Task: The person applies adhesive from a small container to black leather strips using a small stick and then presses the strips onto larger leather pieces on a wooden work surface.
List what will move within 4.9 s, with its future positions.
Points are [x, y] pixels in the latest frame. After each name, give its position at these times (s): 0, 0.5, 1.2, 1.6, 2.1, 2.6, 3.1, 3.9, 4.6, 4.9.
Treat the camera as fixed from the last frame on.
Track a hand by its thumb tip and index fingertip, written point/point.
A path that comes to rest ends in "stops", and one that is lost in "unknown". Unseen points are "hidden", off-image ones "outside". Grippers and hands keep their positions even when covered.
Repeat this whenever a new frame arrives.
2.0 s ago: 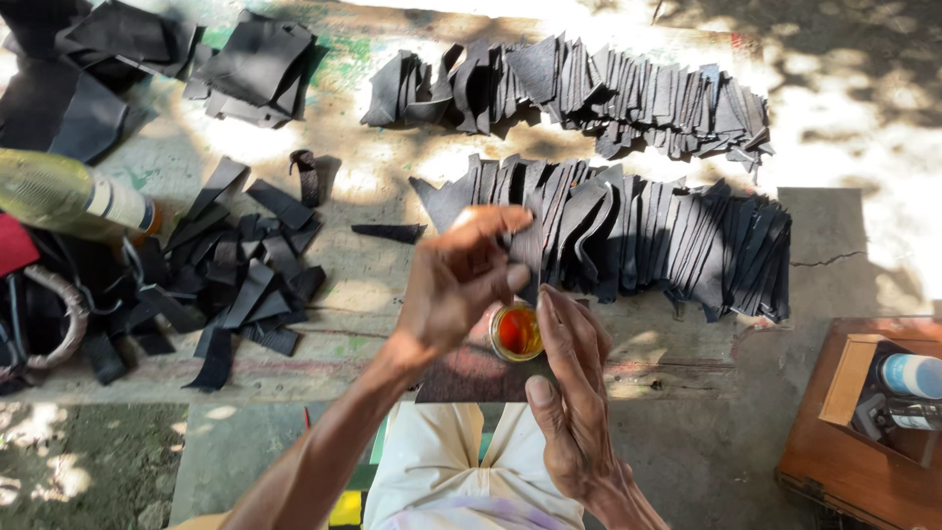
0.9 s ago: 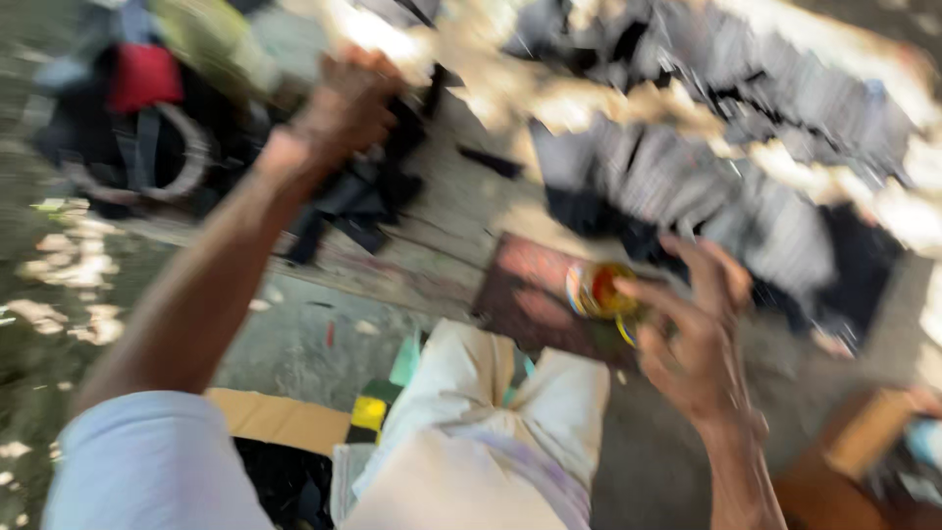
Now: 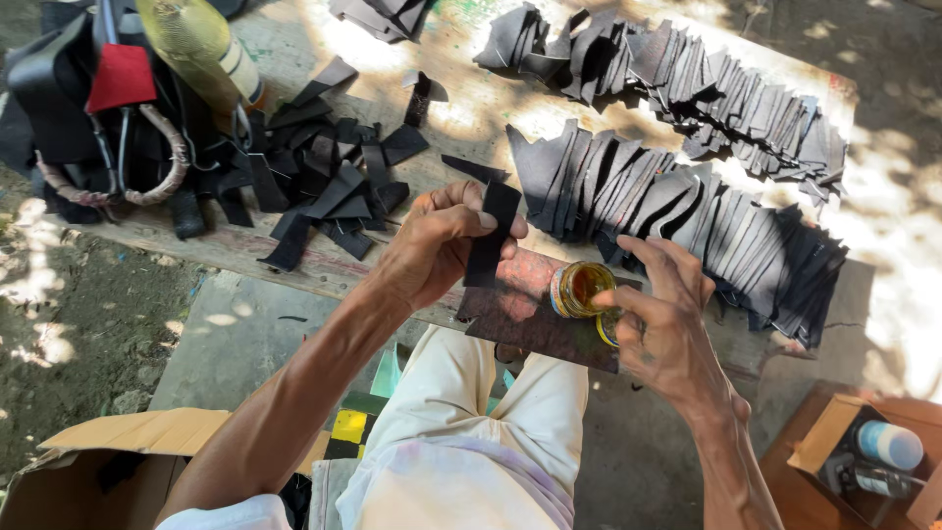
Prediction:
black leather strip: [492, 236] [567, 272] [598, 273] [602, 281] [583, 256] [587, 269] [606, 280] [606, 269] [592, 233] [587, 231]
left hand: [486, 219]/[476, 220] [556, 280]/[570, 243] [588, 294]/[603, 234] [592, 305]/[609, 244] [580, 278]/[591, 211] [581, 304]/[594, 236] [600, 317]/[616, 249] [601, 302]/[614, 232] [596, 271]/[597, 199] [592, 265]/[587, 197]
right hand: [635, 327]/[600, 305] [638, 296]/[628, 281] [623, 316]/[626, 267] [632, 303]/[641, 241] [634, 308]/[629, 291] [602, 315]/[608, 302] [629, 295]/[647, 235] [641, 301]/[639, 240] [616, 329]/[612, 270] [638, 348]/[624, 296]

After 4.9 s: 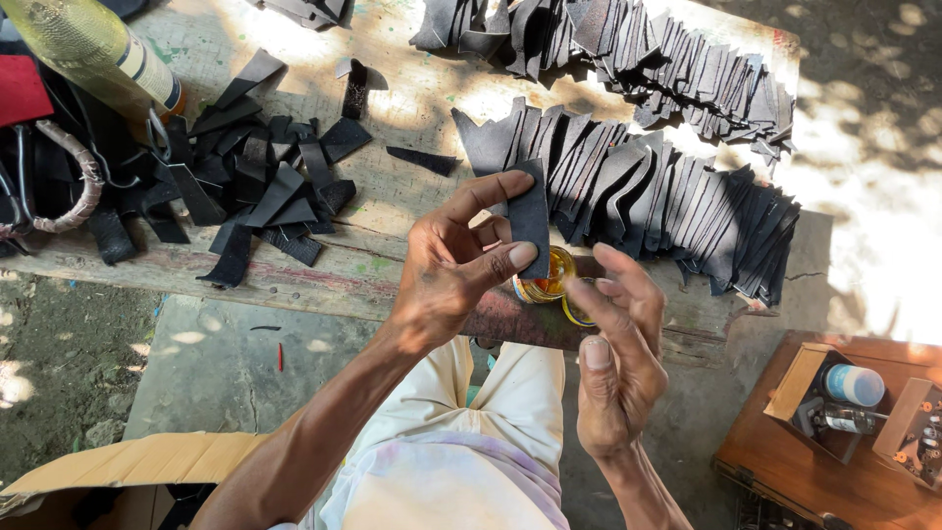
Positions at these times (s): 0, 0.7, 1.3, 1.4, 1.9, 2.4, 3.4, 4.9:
black leather strip: [528, 219] [554, 280] [588, 11] [605, 4] hidden hidden hidden hidden
black leather strip: hidden hidden hidden hidden hidden [347, 119] [512, 262] [538, 238]
left hand: [536, 256]/[526, 183] [531, 309]/[553, 236] [580, 33]/[588, 6] [592, 28]/[602, 5] [538, 21]/[527, 9] [362, 132]/[354, 114] [504, 285]/[511, 228] [542, 277]/[540, 200]
right hand: [589, 339]/[572, 285] [594, 298]/[589, 217] [602, 316]/[587, 288] [606, 329]/[581, 298] [600, 308]/[590, 291] [598, 310]/[560, 279] [583, 304]/[571, 281] [571, 328]/[559, 300]

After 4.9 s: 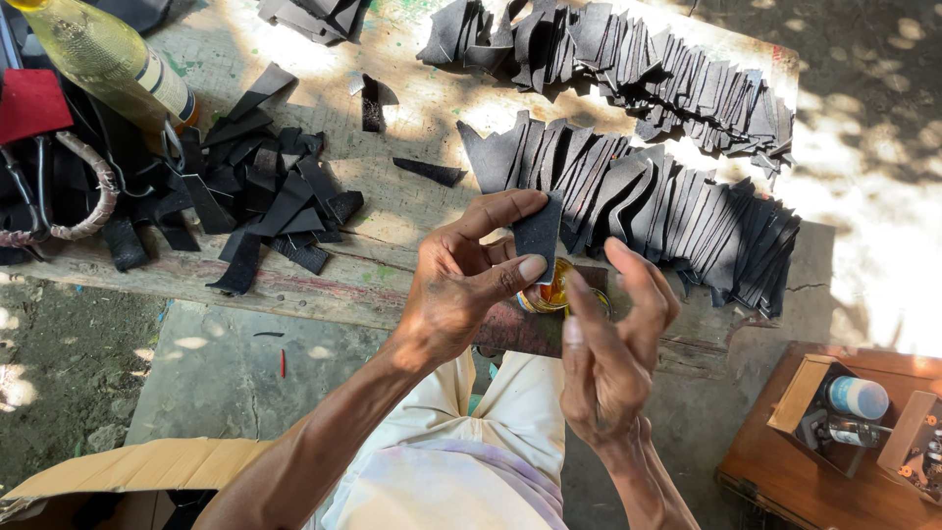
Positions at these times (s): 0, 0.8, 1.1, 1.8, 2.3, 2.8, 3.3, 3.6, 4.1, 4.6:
black leather strip: [537, 236] [565, 273] [554, 253] hidden hidden hidden hidden hidden hidden hidden
black leather strip: hidden hidden hidden hidden hidden hidden hidden hidden [245, 214] [447, 279]
pile of black leather scraps: [271, 191] [271, 191] [271, 191] [271, 191] [271, 191] [298, 179] [245, 188] [260, 185] stops
left hand: [541, 271]/[540, 202] [555, 308]/[563, 243] [560, 279]/[559, 218] [620, 28]/[626, 12] [364, 194]/[368, 168] [278, 193]/[289, 143] [240, 115]/[204, 30] [230, 230]/[199, 231] [213, 240]/[229, 220] [431, 266]/[417, 225]
right hand: [570, 322]/[557, 294] [565, 301]/[608, 231] [552, 330]/[586, 260] [677, 334]/[686, 290] [625, 339]/[632, 294] [612, 367]/[616, 321] [615, 367]/[616, 322] [591, 358]/[580, 316] [589, 335]/[561, 314] [579, 327]/[562, 309]

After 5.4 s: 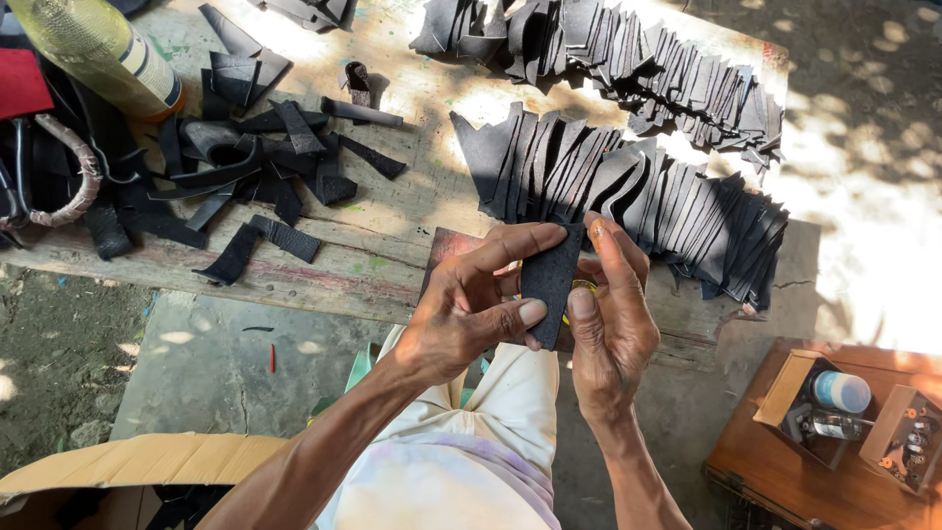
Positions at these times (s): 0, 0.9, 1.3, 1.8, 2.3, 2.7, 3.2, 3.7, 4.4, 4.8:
black leather strip: [551, 283] [543, 257] [538, 244] [563, 276] [554, 281] [555, 211] [605, 19] hidden hidden hidden
left hand: [541, 310]/[553, 234] [547, 290]/[545, 205] [546, 286]/[536, 200] [554, 318]/[561, 229] [551, 323]/[559, 230] [561, 249]/[553, 173] [587, 30]/outside [469, 88]/[458, 30] [288, 71]/[307, 81] [304, 134]/[296, 94]
right hand: [578, 296]/[598, 231] [583, 346]/[578, 303] [566, 363]/[564, 307] [607, 302]/[607, 224] [607, 291]/[598, 213] [568, 321]/[587, 253] [636, 304]/[636, 266] [620, 310]/[622, 273] [597, 342]/[600, 300] [575, 315]/[547, 282]

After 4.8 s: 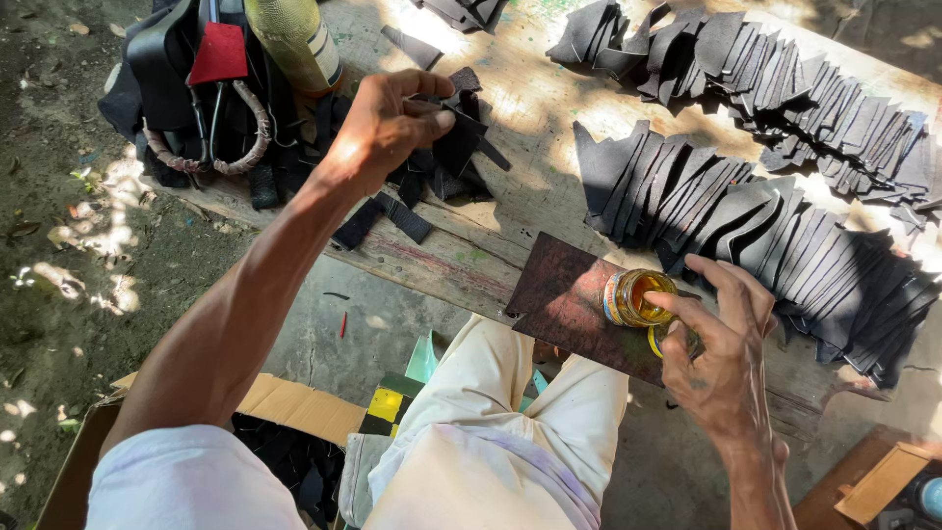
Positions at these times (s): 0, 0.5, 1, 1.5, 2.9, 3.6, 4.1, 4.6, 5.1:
short black leather piece: [442, 112] [519, 200] [567, 248] [617, 276] [670, 300] hidden hidden hidden hidden
pile of black leather scraps: [419, 155] [419, 155] [419, 155] [419, 155] [419, 155] [419, 155] [427, 147] [429, 136] [429, 136]
left hand: [458, 117]/[457, 81] [511, 226]/[521, 162] [570, 262]/[575, 218] [614, 293]/[626, 247] [658, 318]/[679, 270] [735, 44]/[746, 16] [461, 192]/[491, 144] [411, 105]/[419, 41] [410, 152]/[402, 109]
right hand: [677, 337]/[655, 298] [681, 338]/[642, 303] [671, 344]/[653, 321] [656, 323]/[675, 299] [730, 319]/[738, 248] [713, 360]/[682, 322] [695, 349]/[664, 325] [677, 357]/[648, 334] [690, 361]/[657, 338]

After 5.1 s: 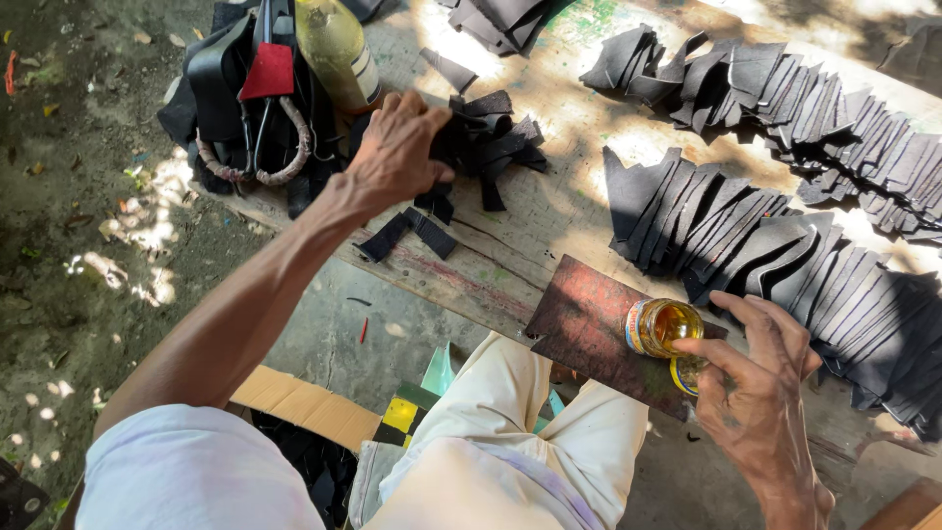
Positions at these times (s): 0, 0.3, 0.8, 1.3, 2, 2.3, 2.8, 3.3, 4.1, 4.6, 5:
pile of black leather scraps: [471, 144] [471, 144] [471, 144] [471, 144] [471, 144] [471, 144] [508, 141] [464, 97] [489, 192] [474, 191] [474, 191]
black leather scrap: hidden hidden hidden hidden hidden hidden hidden hidden [454, 95] [454, 95] [408, 116]
left hand: [445, 163]/[440, 123] [462, 143]/[456, 133] [455, 166]/[433, 158] [388, 127]/[365, 97] [364, 228]/[382, 187] [451, 227]/[473, 217] [504, 181]/[493, 122] [461, 86]/[446, 68] [476, 180]/[454, 140] [424, 227]/[397, 195] [426, 231]/[396, 189]
right hand: [712, 375]/[679, 350] [709, 375]/[677, 349] [708, 372]/[677, 348] [713, 374]/[681, 345] [714, 367]/[682, 341] [719, 362]/[686, 337] [546, 175]/[599, 85] [534, 167]/[568, 88] [584, 231]/[617, 153] [466, 89]/[441, 16] [427, 129]/[445, 34]

